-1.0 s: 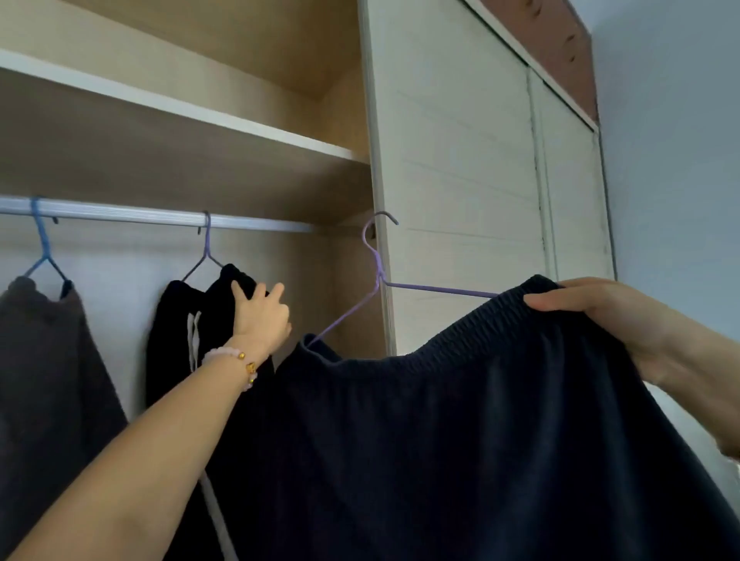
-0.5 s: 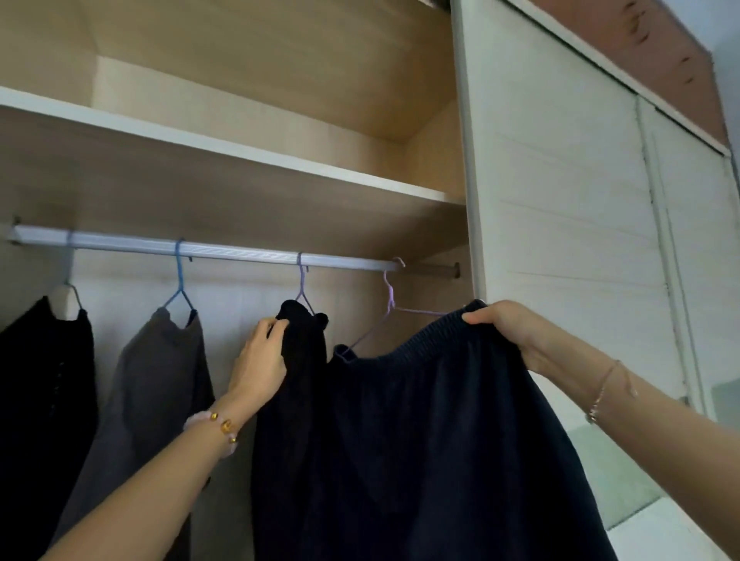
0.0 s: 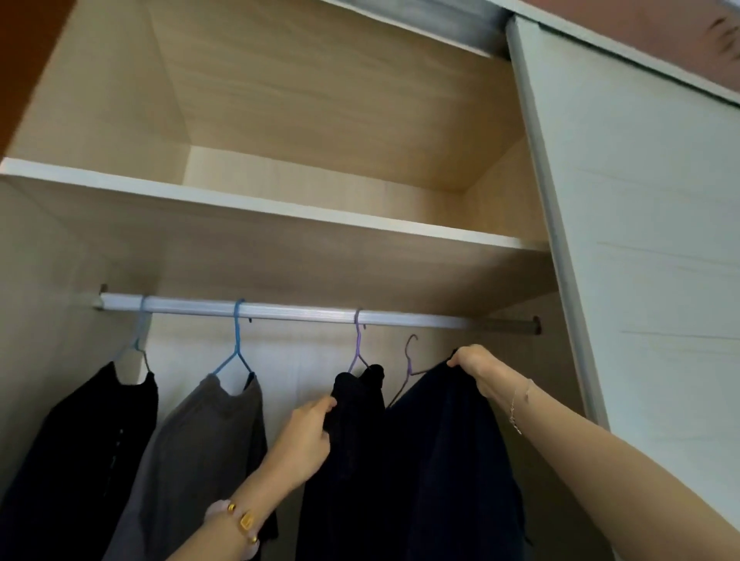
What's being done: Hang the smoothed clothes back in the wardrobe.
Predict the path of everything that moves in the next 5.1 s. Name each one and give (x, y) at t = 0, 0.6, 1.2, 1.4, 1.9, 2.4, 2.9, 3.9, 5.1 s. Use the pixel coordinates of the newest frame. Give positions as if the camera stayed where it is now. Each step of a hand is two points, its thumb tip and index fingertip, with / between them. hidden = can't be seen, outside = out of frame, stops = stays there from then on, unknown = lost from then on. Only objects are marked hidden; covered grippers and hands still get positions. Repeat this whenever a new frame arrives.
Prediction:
navy pants on purple hanger: (451, 468) (460, 447) (473, 486) (472, 487) (438, 490) (400, 499) (428, 500) (429, 512) (429, 512)
black drawstring pants on purple hanger: (347, 468) (354, 456) (371, 481) (372, 481) (351, 487) (310, 497) (325, 499) (349, 534) (349, 534)
white sliding wardrobe door: (659, 289) (659, 289) (659, 289) (659, 289) (659, 289) (659, 289) (659, 289) (659, 289) (663, 527)
left hand: (320, 425)/(338, 395) (345, 423)/(351, 396) (367, 385)/(354, 370) (382, 391)/(371, 382) (342, 390)/(349, 388) (316, 405)/(318, 393) (324, 406)/(326, 393) (523, 505)/(520, 470) outside
right hand: (455, 366)/(452, 365) (456, 327)/(458, 330) (469, 370)/(475, 377) (461, 380)/(464, 378) (437, 403)/(423, 391) (429, 415)/(413, 397) (450, 411)/(438, 384) (593, 453)/(579, 417) outside/(526, 560)

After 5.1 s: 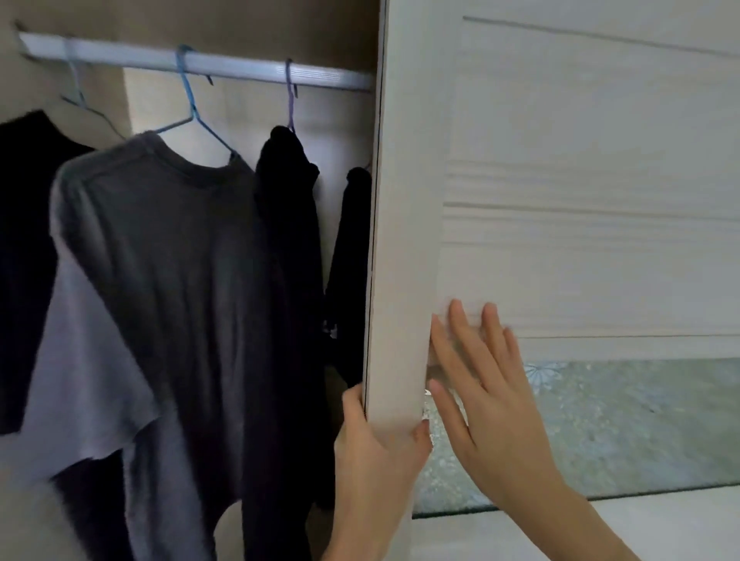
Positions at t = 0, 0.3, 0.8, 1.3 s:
white sliding wardrobe door: (555, 266) (338, 288) (52, 258) outside
left hand: (428, 419)/(380, 381) (277, 431)/(211, 372) outside outside
right hand: (431, 374)/(431, 314) (328, 389)/(311, 337) (92, 419)/(54, 352) outside

